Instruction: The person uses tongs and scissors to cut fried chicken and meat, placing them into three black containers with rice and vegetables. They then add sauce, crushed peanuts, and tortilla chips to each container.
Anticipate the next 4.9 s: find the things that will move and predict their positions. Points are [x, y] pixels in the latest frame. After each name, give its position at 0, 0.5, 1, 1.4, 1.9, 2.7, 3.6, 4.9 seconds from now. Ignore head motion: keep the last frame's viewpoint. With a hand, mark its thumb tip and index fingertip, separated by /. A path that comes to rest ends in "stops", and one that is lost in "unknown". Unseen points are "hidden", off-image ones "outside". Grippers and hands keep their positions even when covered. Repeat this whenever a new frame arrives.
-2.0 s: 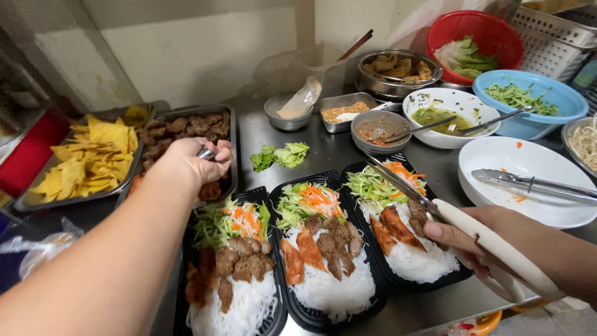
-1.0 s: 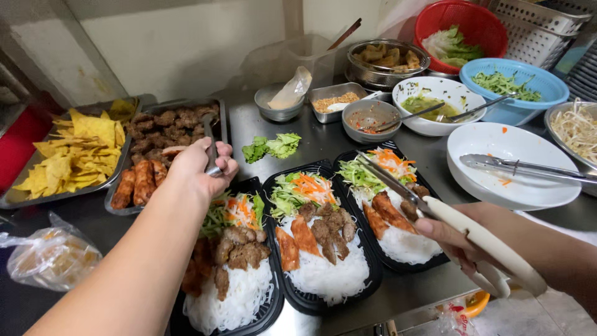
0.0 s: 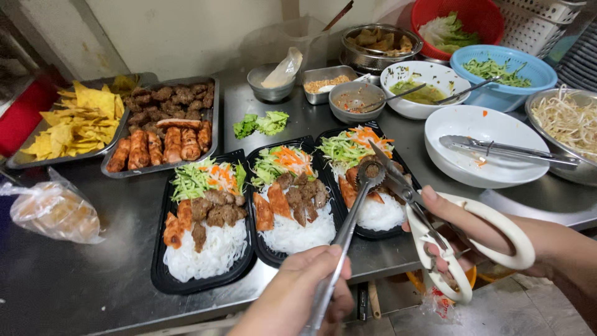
white-handled kitchen scissors: [427, 213] [469, 209] [446, 228] [440, 221] [433, 217] [436, 220] [431, 216] [412, 201]
steel tongs with round tips: [343, 238] [329, 232] [364, 250] [342, 248] [347, 254] [342, 253] [347, 242] [277, 253]
grilled meat patty: [372, 172] [347, 157] [387, 183] [380, 184] [373, 189] [364, 190] [365, 179] [293, 190]
left hand: [335, 250]/[342, 275] [322, 244]/[334, 268] [349, 281]/[357, 306] [325, 273]/[330, 301] [334, 280]/[342, 306] [330, 278]/[339, 307] [336, 267]/[345, 301] [270, 288]/[273, 314]
right hand: [426, 198]/[427, 243] [469, 199]/[449, 231] [459, 225]/[434, 251] [444, 218]/[434, 241] [446, 213]/[428, 237] [428, 219]/[439, 246] [446, 207]/[427, 241] [442, 188]/[413, 227]

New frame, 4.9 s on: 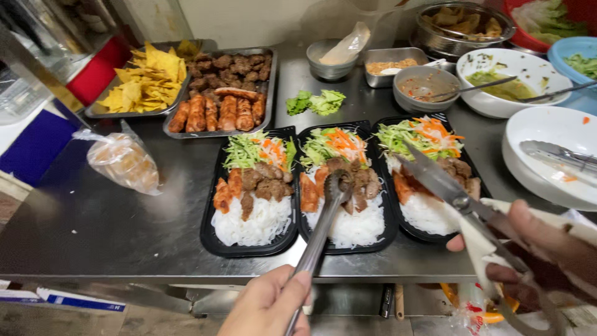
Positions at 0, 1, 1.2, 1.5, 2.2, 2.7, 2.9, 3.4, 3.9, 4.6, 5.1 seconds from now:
white-handled kitchen scissors: [474, 215] [421, 207] [426, 205] [447, 219] [430, 214] [464, 219] [446, 237] [424, 219] [430, 189] [360, 203] [369, 210]
steel tongs with round tips: [316, 243] [306, 237] [311, 239] [319, 233] [270, 231] [308, 219] [262, 216] [286, 251] [239, 222] [236, 216] [222, 221]
left hand: [304, 277]/[304, 303] [288, 275]/[293, 300] [301, 265]/[303, 292] [314, 252]/[314, 283] [269, 258]/[265, 286] [305, 237]/[297, 247] [255, 254]/[253, 276] [286, 278]/[274, 278] [244, 249]/[228, 254] [225, 246]/[215, 254] [217, 238]/[204, 235]
right hand: [517, 207]/[469, 243] [421, 204]/[421, 237] [429, 202]/[427, 236] [461, 211]/[444, 243] [403, 220]/[479, 249] [452, 236]/[504, 271] [425, 254]/[473, 276] [406, 235]/[469, 260] [405, 204]/[466, 236] [332, 224]/[385, 237] [351, 230]/[391, 237]

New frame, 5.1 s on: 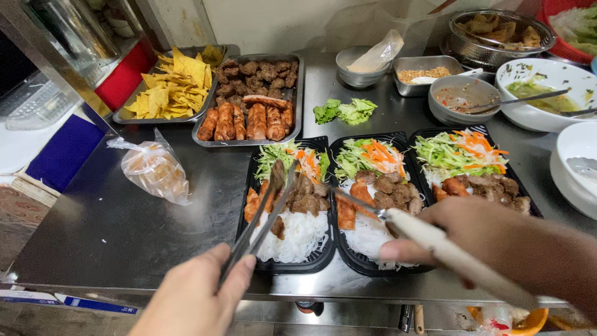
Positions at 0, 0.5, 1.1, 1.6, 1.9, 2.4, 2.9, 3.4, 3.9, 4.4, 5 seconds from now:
white-handled kitchen scissors: [410, 229] [407, 171] [415, 170] [311, 99] [297, 101] [302, 113] [305, 106] stops
steel tongs with round tips: [255, 233] [196, 144] [237, 87] [268, 112] [271, 123] [257, 106] stops
slotted metal spoon: [580, 113] [580, 113] [580, 113] [580, 113] [580, 113] [580, 113] [580, 113] [588, 105] outside [566, 116] [560, 100]
long metal spoon: [518, 101] [518, 101] [518, 101] [518, 101] [518, 101] [518, 101] [518, 101] [518, 101] [516, 85] [514, 70] [493, 77]
left hand: [252, 252]/[236, 247] [196, 133]/[202, 156] [245, 72]/[247, 85] [276, 93]/[279, 97] [287, 103]/[256, 93] [231, 166]/[225, 152] [311, 150]/[315, 136] [497, 161]/[504, 160] [497, 93]/[497, 100] [483, 90]/[481, 85] [355, 140]/[359, 139]
right hand: [391, 249]/[431, 257] [386, 171]/[433, 211] [382, 173]/[423, 212] [307, 106]/[330, 98] [297, 109]/[317, 106] [309, 116]/[322, 100] outside outside outside outside/[596, 109] outside/[586, 93]

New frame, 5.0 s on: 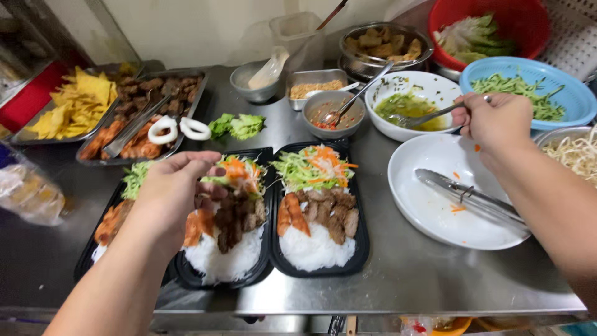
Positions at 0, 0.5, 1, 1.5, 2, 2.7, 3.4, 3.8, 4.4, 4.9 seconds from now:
slotted metal spoon: [438, 113] [451, 117] [423, 104] [382, 200] [458, 133] [437, 100] [450, 113] [404, 113] [254, 206] [344, 146]
left hand: [206, 161]/[217, 159] [186, 177]/[200, 171] [130, 205]/[148, 200] [167, 209]/[182, 201] [195, 200]/[206, 195] [213, 204]/[221, 200] [191, 200]/[202, 195] [152, 208]/[163, 202] [127, 207]/[141, 201] [155, 193]/[166, 185]
right hand: [468, 95]/[456, 107] [485, 96]/[477, 103] [484, 77]/[468, 80] [420, 230]/[413, 213] [537, 120]/[521, 127] [460, 81]/[453, 86] [488, 88]/[477, 93] [453, 95]/[439, 98] [282, 231]/[273, 214] [394, 140]/[385, 144]

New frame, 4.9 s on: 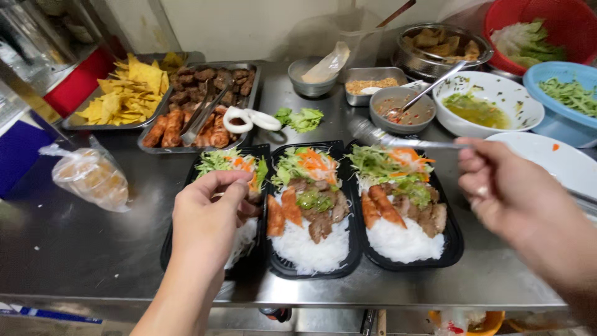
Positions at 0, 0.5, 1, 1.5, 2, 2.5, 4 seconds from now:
slotted metal spoon: [415, 144] [503, 87] [495, 120] [507, 115] [244, 169] [228, 196] [489, 114]
left hand: [244, 183]/[251, 176] [259, 178]/[267, 173] [259, 179]/[267, 175] [200, 186]/[207, 179] [166, 228]/[164, 223] [155, 226]/[158, 219] [201, 183]/[199, 174]
right hand: [470, 139]/[460, 143] [519, 70]/[512, 77] [535, 101]/[522, 103] [550, 95]/[544, 94] [282, 172]/[273, 164] [271, 207]/[257, 189] [442, 164]/[441, 158]

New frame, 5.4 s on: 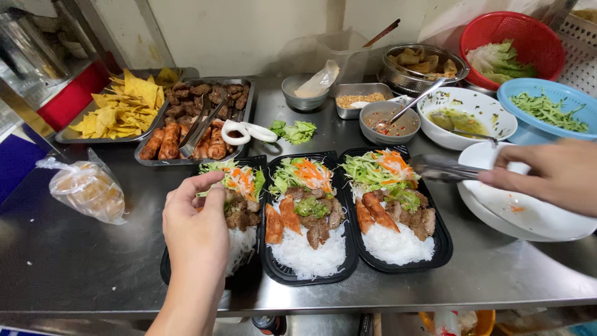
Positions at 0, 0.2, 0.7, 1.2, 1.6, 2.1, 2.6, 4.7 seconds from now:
steel tongs with locking ring: [480, 174] [444, 165] [419, 164] [428, 165] [431, 162] [423, 165] [444, 151] [523, 187]
left hand: [220, 187]/[222, 177] [215, 189]/[217, 182] [203, 189]/[205, 180] [209, 183]/[210, 176] [204, 186]/[206, 178] [200, 185]/[203, 180] [199, 183]/[203, 178] [221, 162]/[231, 160]
right hand: [487, 182]/[506, 180] [449, 179]/[463, 161] [435, 175]/[441, 158] [448, 171]/[454, 156] [451, 170]/[456, 152] [436, 177]/[436, 162] [465, 158]/[472, 142] [498, 99]/[502, 104]

